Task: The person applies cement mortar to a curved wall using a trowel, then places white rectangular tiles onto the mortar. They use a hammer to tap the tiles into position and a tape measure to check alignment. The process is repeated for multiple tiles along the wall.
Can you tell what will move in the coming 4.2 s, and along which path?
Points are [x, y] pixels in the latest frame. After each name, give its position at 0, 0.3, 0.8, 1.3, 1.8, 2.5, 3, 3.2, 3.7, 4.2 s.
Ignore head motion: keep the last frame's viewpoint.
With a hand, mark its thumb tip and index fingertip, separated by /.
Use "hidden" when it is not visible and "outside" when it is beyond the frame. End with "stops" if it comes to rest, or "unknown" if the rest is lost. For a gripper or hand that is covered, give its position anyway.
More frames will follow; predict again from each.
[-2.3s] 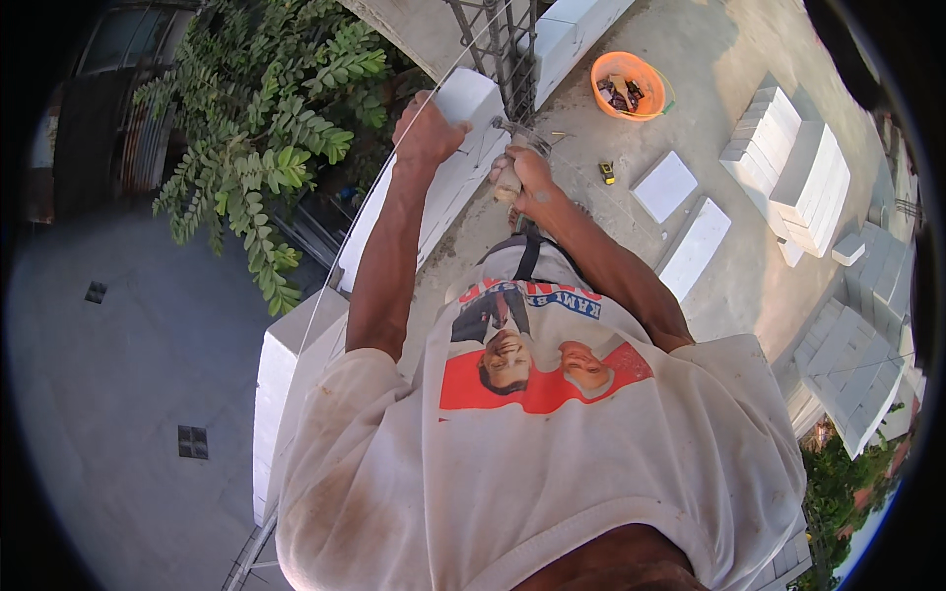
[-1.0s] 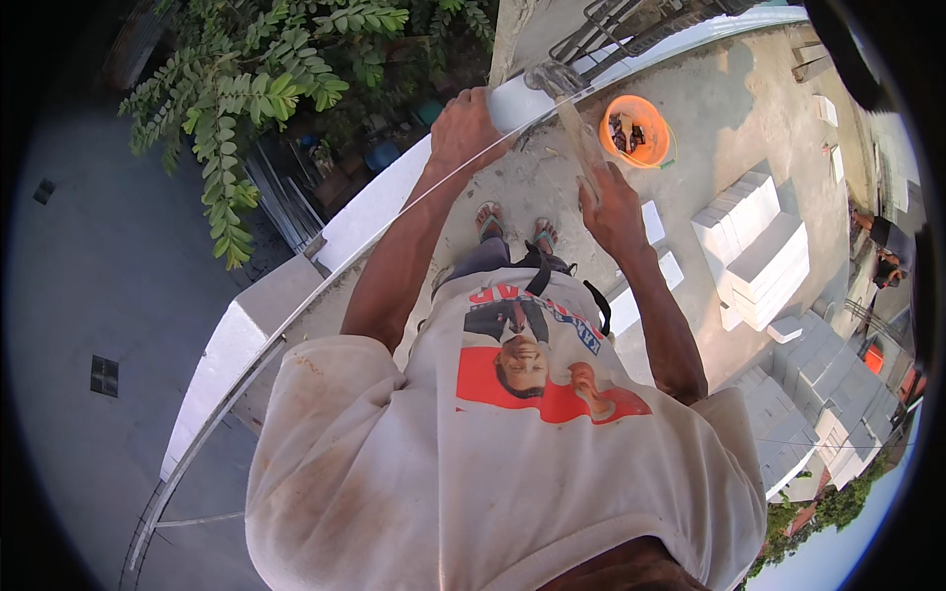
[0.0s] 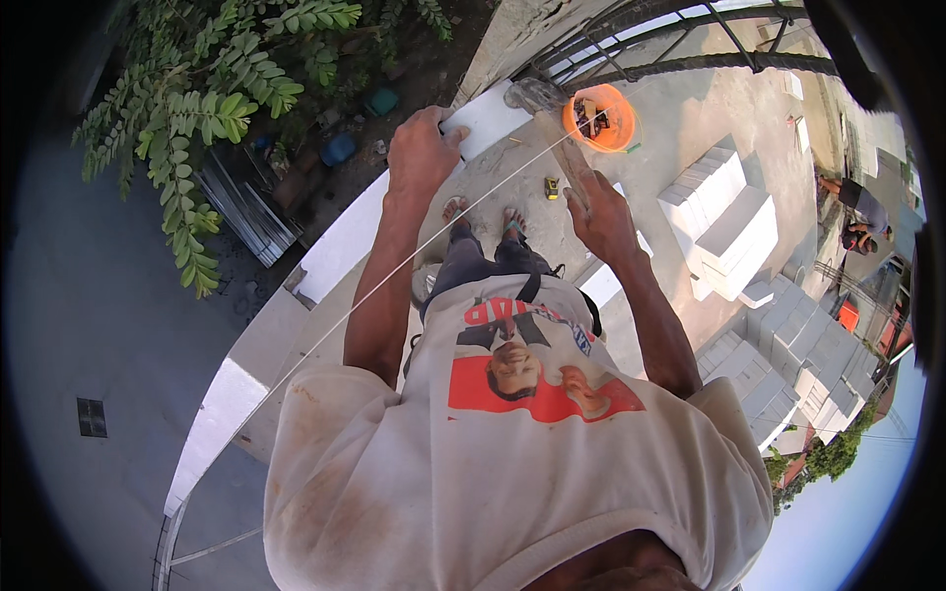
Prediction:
claw hammer with wooden handle: [556, 136] [554, 143] [542, 150] [537, 155] [535, 154] [585, 217] [587, 262] [553, 245] [487, 207] [492, 205]
left hand: [462, 132]/[446, 115] [459, 134]/[445, 118] [460, 134]/[448, 119] [460, 131]/[446, 113] [458, 132]/[445, 116] [455, 132]/[450, 104] [522, 332]/[490, 320] [541, 345]/[505, 344] [543, 346]/[523, 357] [531, 354]/[518, 360]
right hand: [571, 199]/[576, 168] [567, 204]/[571, 168] [563, 213]/[564, 162] [563, 219]/[557, 169] [560, 216]/[558, 175] [596, 262]/[598, 235] [584, 277]/[582, 275] [558, 259]/[556, 250] [516, 226]/[500, 212] [463, 309]/[473, 301]

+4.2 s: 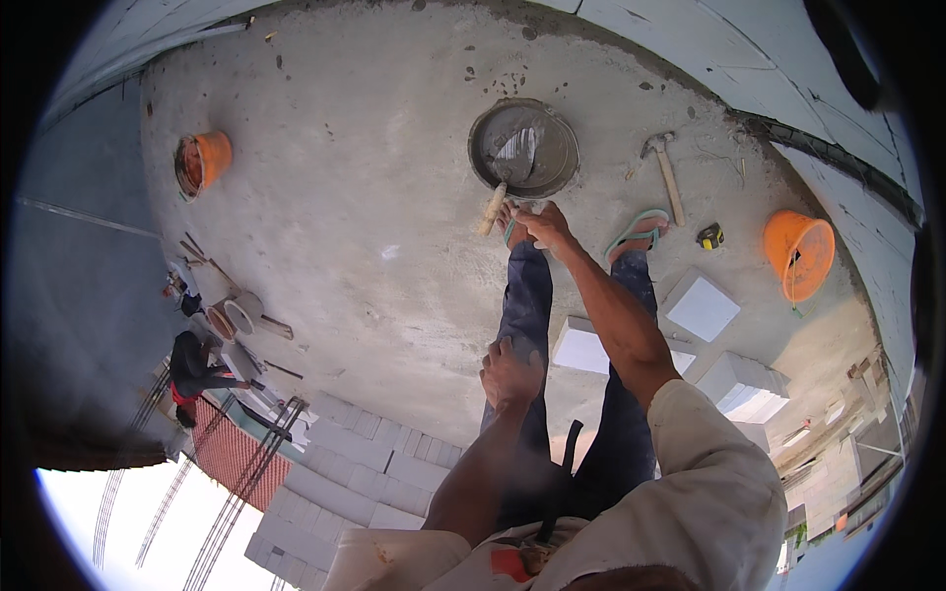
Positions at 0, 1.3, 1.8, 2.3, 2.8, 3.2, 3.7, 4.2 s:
mortar trowel: [508, 171] [554, 181] [865, 189] hidden hidden [562, 168] [554, 169] hidden
left hand: [533, 355]/[506, 341] [537, 347]/[511, 330] [535, 329]/[514, 313] [532, 322]/[511, 313] [540, 329]/[518, 316] [542, 339]/[520, 326] [541, 345]/[518, 330] [540, 329]/[518, 319]
right hand: [518, 207]/[532, 214] [558, 229]/[570, 207] [808, 271]/[818, 239] unknown

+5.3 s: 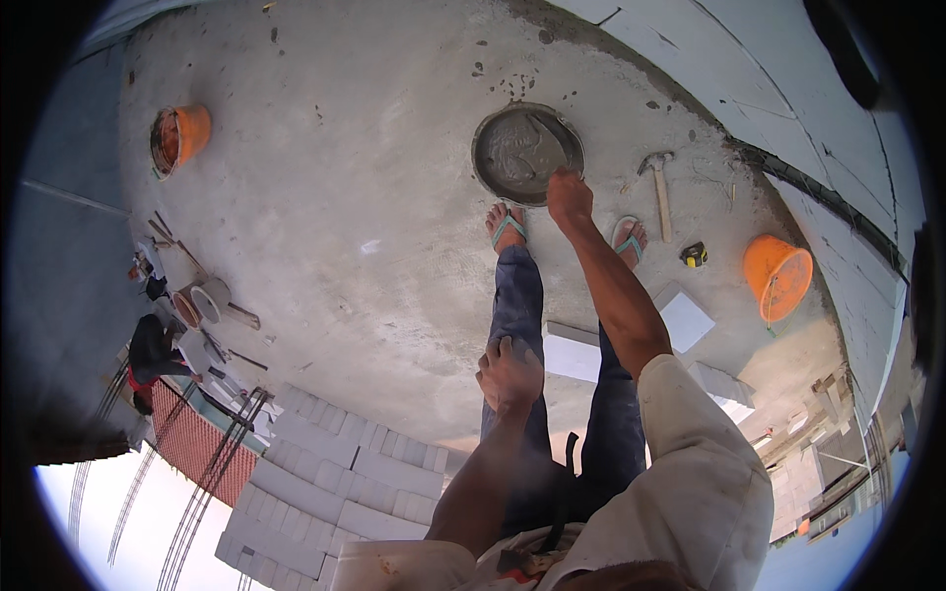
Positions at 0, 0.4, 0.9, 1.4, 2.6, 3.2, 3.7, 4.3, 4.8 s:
mortar trowel: [553, 155] [556, 199] hidden hidden [527, 181] [888, 288] hidden [661, 207] [523, 175]
left hand: [527, 354]/[504, 339] [524, 350]/[501, 337] [527, 336]/[505, 328] [523, 338]/[501, 328] [519, 357]/[499, 344] [521, 339]/[502, 329] [515, 332]/[498, 324] [523, 343]/[502, 330] [524, 354]/[503, 339]
right hand: [547, 190]/[555, 182] [571, 244]/[580, 238] unknown

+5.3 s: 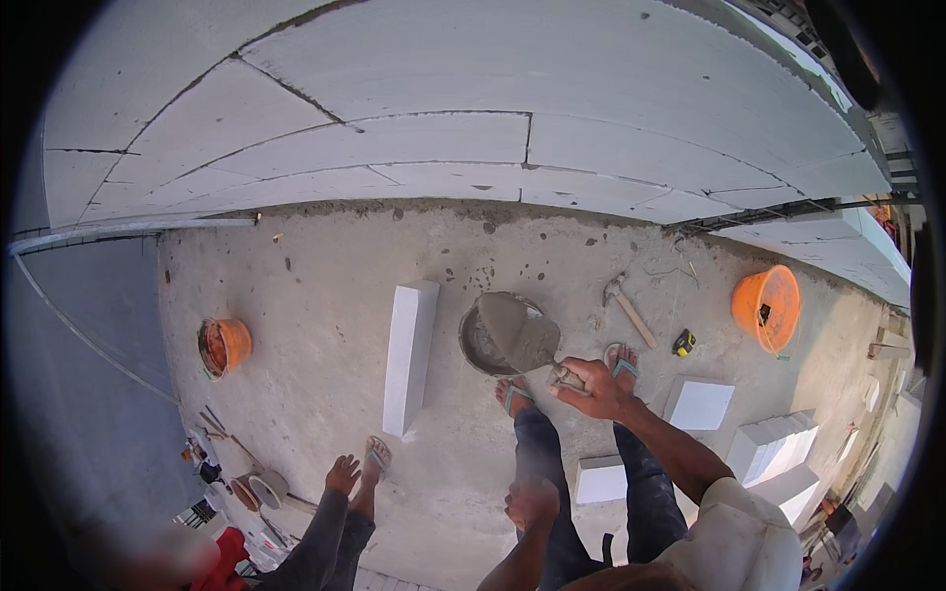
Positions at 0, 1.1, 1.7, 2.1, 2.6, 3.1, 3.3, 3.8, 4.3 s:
mortar trowel: [529, 343] hidden [543, 368] [510, 346] [521, 353] stops
long white rectangular block: [409, 358] [409, 358] [409, 358] [409, 358] [416, 352] [418, 349] [421, 343] [427, 386] [565, 394]
right hand: [553, 394]/[552, 374] outside [545, 398]/[556, 394] [513, 390]/[512, 364] [435, 337]/[396, 343] [389, 333]/[421, 321] [404, 338]/[419, 323] [424, 349]/[442, 335] [622, 429]/[647, 337]

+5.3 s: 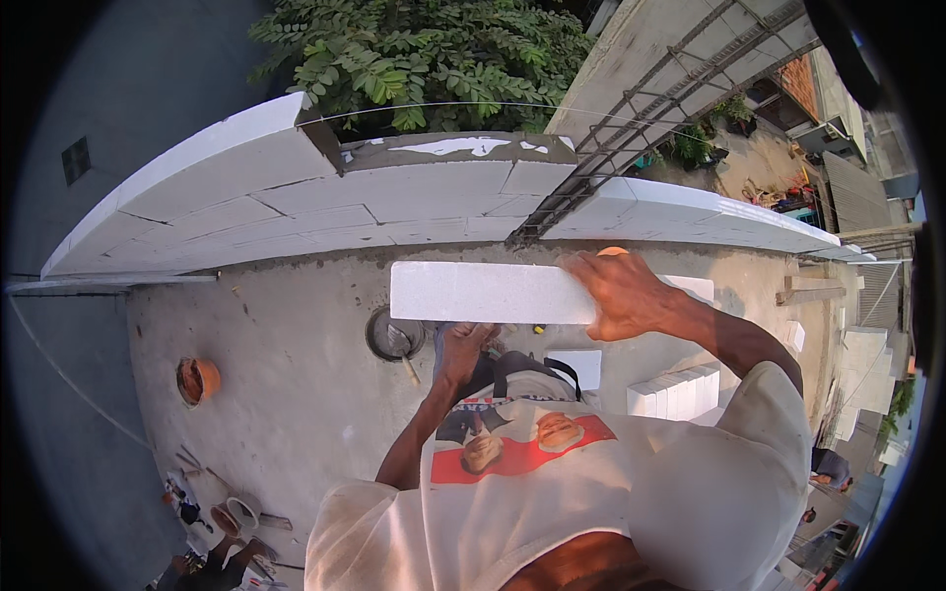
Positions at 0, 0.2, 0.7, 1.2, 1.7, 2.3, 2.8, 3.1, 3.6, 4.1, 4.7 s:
long white rectangular block: [540, 294] [509, 251] [487, 189] [486, 176] [487, 166] [489, 170] [486, 167] [478, 155] [491, 163] [483, 152] [480, 144]
left hand: [490, 326]/[493, 315] [442, 271]/[451, 265] [415, 212]/[414, 207] [420, 194]/[417, 185] [421, 185]/[425, 178] [415, 183]/[425, 181] [412, 184]/[424, 186] [412, 177]/[410, 160] [397, 144]/[413, 82] [396, 134]/[412, 80] [396, 124]/[411, 81]
right hand: [596, 315]/[568, 265] [582, 269]/[536, 204] [528, 199]/[476, 136] [519, 177]/[470, 120] [517, 169]/[469, 109] [492, 172]/[451, 107] [486, 161]/[451, 107] [488, 143]/[465, 100] [502, 159]/[490, 125] [587, 165]/[604, 161] [588, 148]/[601, 143]

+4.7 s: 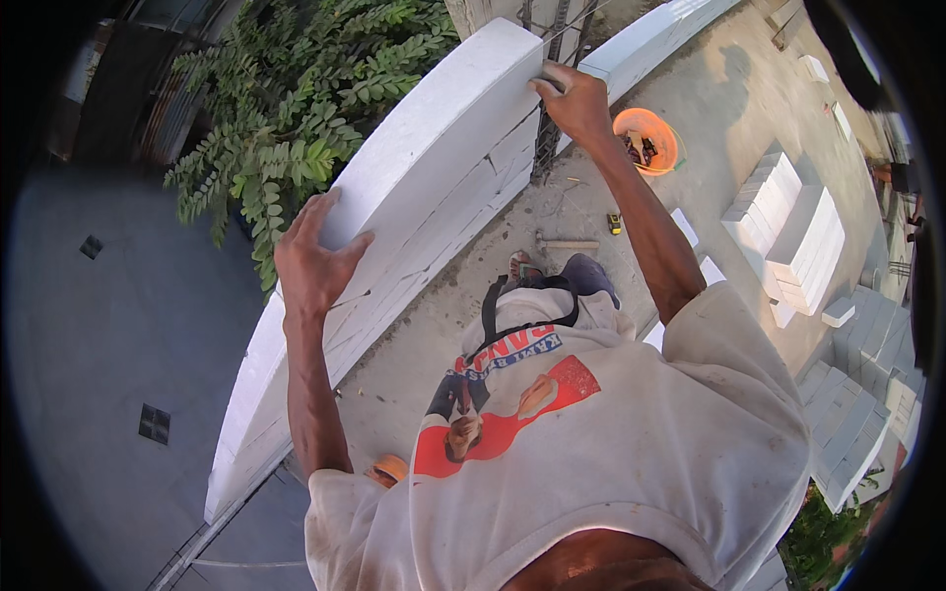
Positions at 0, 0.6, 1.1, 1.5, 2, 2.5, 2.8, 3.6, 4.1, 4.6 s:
claw hammer with wooden handle: [565, 245] [565, 245] [565, 245] [565, 245] [565, 245] [565, 245] [561, 248] [634, 287] [569, 223] [357, 133]
long white rectangular block: [436, 137] [448, 130] [432, 155] [427, 153] [407, 152] [407, 152] [407, 152] [407, 152] [407, 152] [424, 159]
left hand: [362, 236]/[332, 192] [362, 242]/[325, 187] [323, 306]/[280, 265] [320, 305]/[281, 264] [499, 342]/[471, 315] [576, 366]/[549, 342] [575, 367]/[555, 351] [555, 336]/[541, 325] [294, 319]/[263, 304] [293, 291]/[291, 275]
right hand: [532, 82]/[538, 65] [539, 81]/[546, 63] [555, 70]/[565, 56] [551, 73]/[558, 60] [610, 318]/[617, 314] [611, 308]/[612, 302] [579, 255]/[571, 239] [634, 297]/[639, 294] [609, 257]/[589, 209] [426, 200]/[372, 151]

